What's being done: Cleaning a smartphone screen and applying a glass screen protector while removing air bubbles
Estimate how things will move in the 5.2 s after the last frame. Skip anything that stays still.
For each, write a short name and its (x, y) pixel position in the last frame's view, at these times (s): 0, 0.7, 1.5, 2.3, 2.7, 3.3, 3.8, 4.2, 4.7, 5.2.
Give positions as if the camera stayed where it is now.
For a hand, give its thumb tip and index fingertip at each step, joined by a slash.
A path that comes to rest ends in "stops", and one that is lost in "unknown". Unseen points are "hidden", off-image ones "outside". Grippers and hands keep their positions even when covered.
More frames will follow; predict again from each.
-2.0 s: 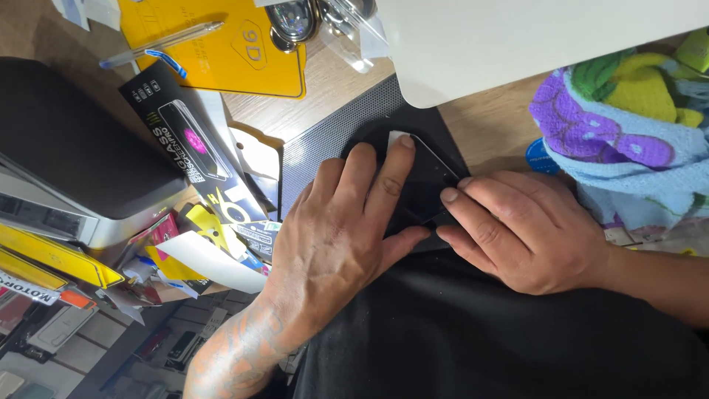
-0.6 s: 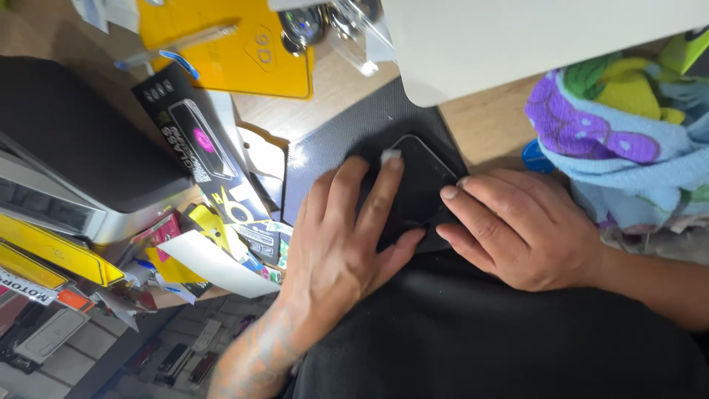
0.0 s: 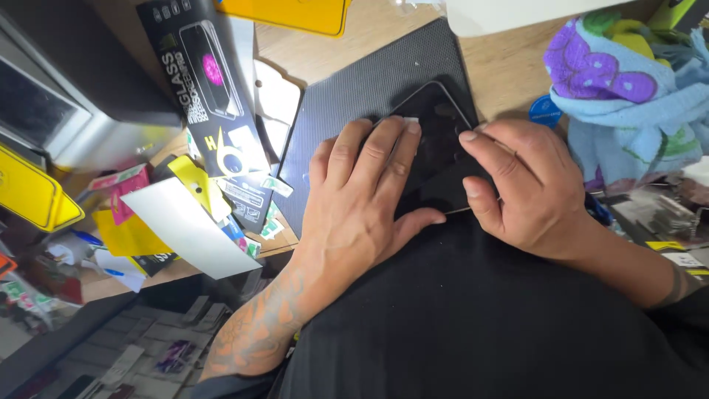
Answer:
black smartphone: (417, 155) (366, 172) (362, 181) (359, 179) (362, 180) (360, 180) (361, 179) (366, 179) (357, 174) (352, 172)
small folded white wipe: (410, 122) (407, 93) (367, 132) (342, 203) (384, 173) (417, 117) (317, 175) (334, 178) (320, 170) (321, 162)
left hand: (451, 212)/(415, 123) (358, 228)/(289, 182) (351, 232)/(274, 185) (346, 248)/(289, 184) (347, 241)/(292, 185) (343, 236)/(287, 184) stops
right hand: (473, 184)/(467, 133) (409, 159)/(403, 114) (381, 183)/(371, 148) (381, 221)/(361, 208) (412, 205)/(385, 190) (407, 156)/(415, 138) (350, 204)/(328, 179) (357, 209)/(337, 190) (331, 174)/(331, 170) (340, 175)/(335, 170)

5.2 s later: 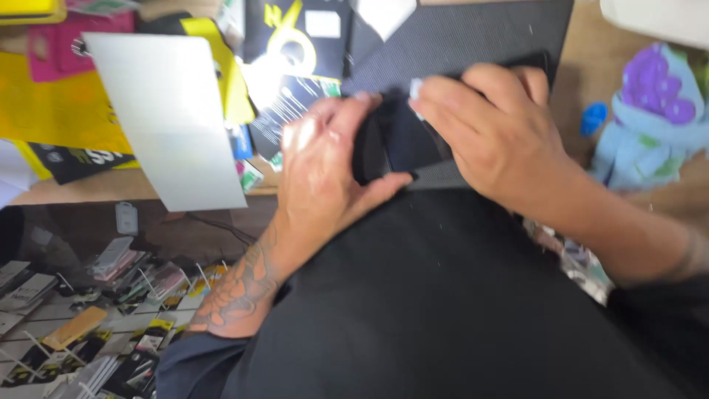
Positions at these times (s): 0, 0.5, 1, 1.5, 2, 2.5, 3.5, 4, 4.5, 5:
black smartphone: (465, 111) (470, 115) (466, 115) (472, 115) (482, 115) (517, 110) (502, 101) (510, 106) (462, 100) (456, 95)
small folded white wipe: (417, 93) (433, 110) (393, 159) (544, 124) (556, 104) (558, 135) (486, 154) (466, 131) (450, 166) (449, 162)
left hand: (412, 180)/(368, 104) (413, 182)/(369, 103) (412, 176)/(375, 101) (420, 182)/(380, 105) (435, 184)/(391, 104) (497, 163)/(473, 83) (479, 161)/(484, 148) (477, 156)/(471, 128) (457, 210)/(450, 164) (448, 190)/(455, 159)
right hand: (441, 113)/(424, 108) (446, 162)/(424, 118) (440, 177)/(419, 146) (540, 177)/(519, 130) (549, 161)/(537, 117) (566, 175)/(547, 136) (591, 195)/(570, 166) (542, 135)/(564, 124) (512, 147)/(502, 129) (494, 150)/(494, 120)

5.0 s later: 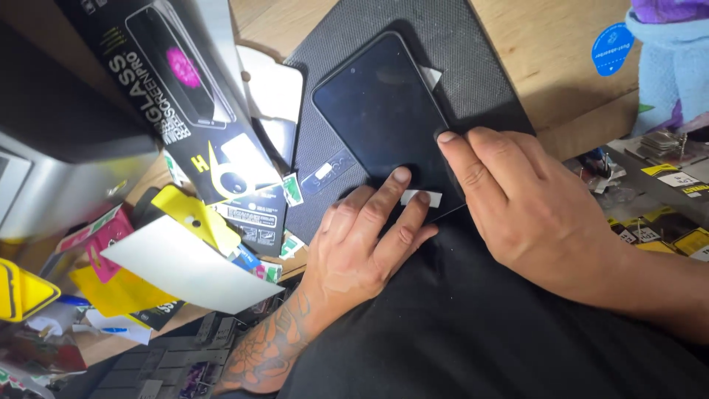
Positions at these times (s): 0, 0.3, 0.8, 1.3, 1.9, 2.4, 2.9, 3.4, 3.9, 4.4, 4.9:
black smartphone: (394, 125) (391, 126) (394, 120) (390, 128) (390, 126) (397, 130) (401, 114) (404, 118) (399, 118) (391, 104) (395, 111)
small folded white wipe: (421, 198) (419, 199) (419, 193) (417, 194) (416, 195) (417, 199) (437, 101) (429, 132) hidden hidden hidden
left hand: (434, 226)/(424, 195) (428, 222)/(425, 195) (428, 214)/(421, 192) (428, 211)/(422, 191) (427, 214)/(421, 193) (434, 217)/(417, 193) (484, 153)/(436, 98) (442, 153)/(420, 128) (439, 144)/(418, 121) (440, 139)/(431, 96) (447, 136)/(434, 85)
right hand: (467, 163)/(448, 133) (459, 150)/(441, 116) (473, 170)/(449, 139) (461, 140)/(429, 101) (454, 144)/(423, 102) (515, 126)/(473, 66) (477, 171)/(467, 150) (473, 186)/(466, 144) (467, 153)/(445, 121) (460, 199)/(465, 155) (467, 200)/(460, 150)

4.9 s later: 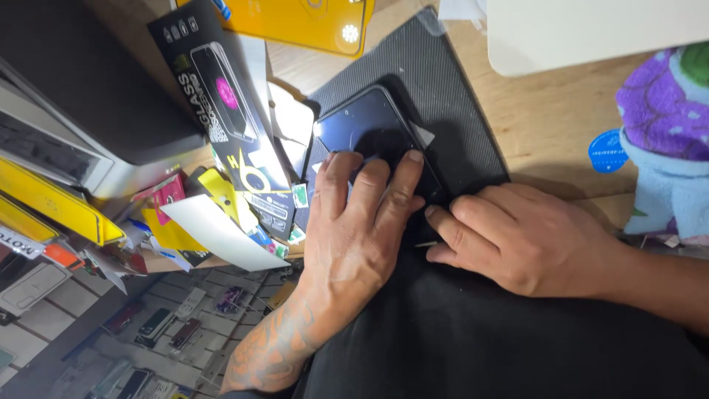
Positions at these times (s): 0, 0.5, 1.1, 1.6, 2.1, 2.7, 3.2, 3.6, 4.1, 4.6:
left hand: (419, 198)/(413, 155) (404, 193)/(409, 157) (403, 198)/(405, 163) (390, 186)/(405, 145) (375, 191)/(402, 161) (388, 174)/(401, 131) (384, 173)/(400, 136) (376, 182)/(393, 137) (359, 162)/(397, 132) (366, 154)/(389, 109)

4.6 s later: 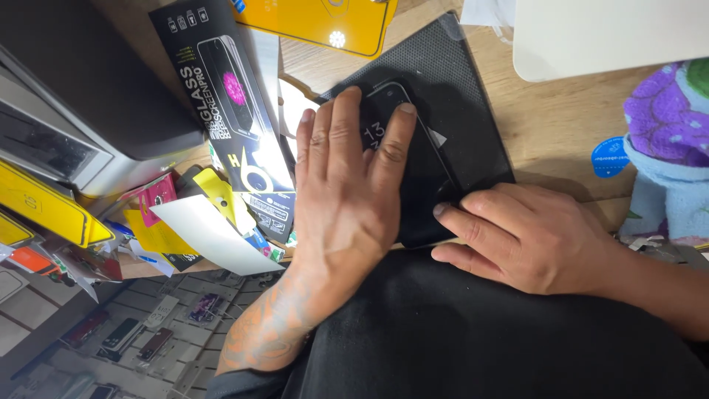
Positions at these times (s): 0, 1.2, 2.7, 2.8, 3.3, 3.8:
left hand: (377, 153)/(401, 109) (367, 156)/(390, 121) (351, 157)/(384, 126) (358, 158)/(395, 128) (370, 149)/(396, 102) (384, 154)/(406, 108)

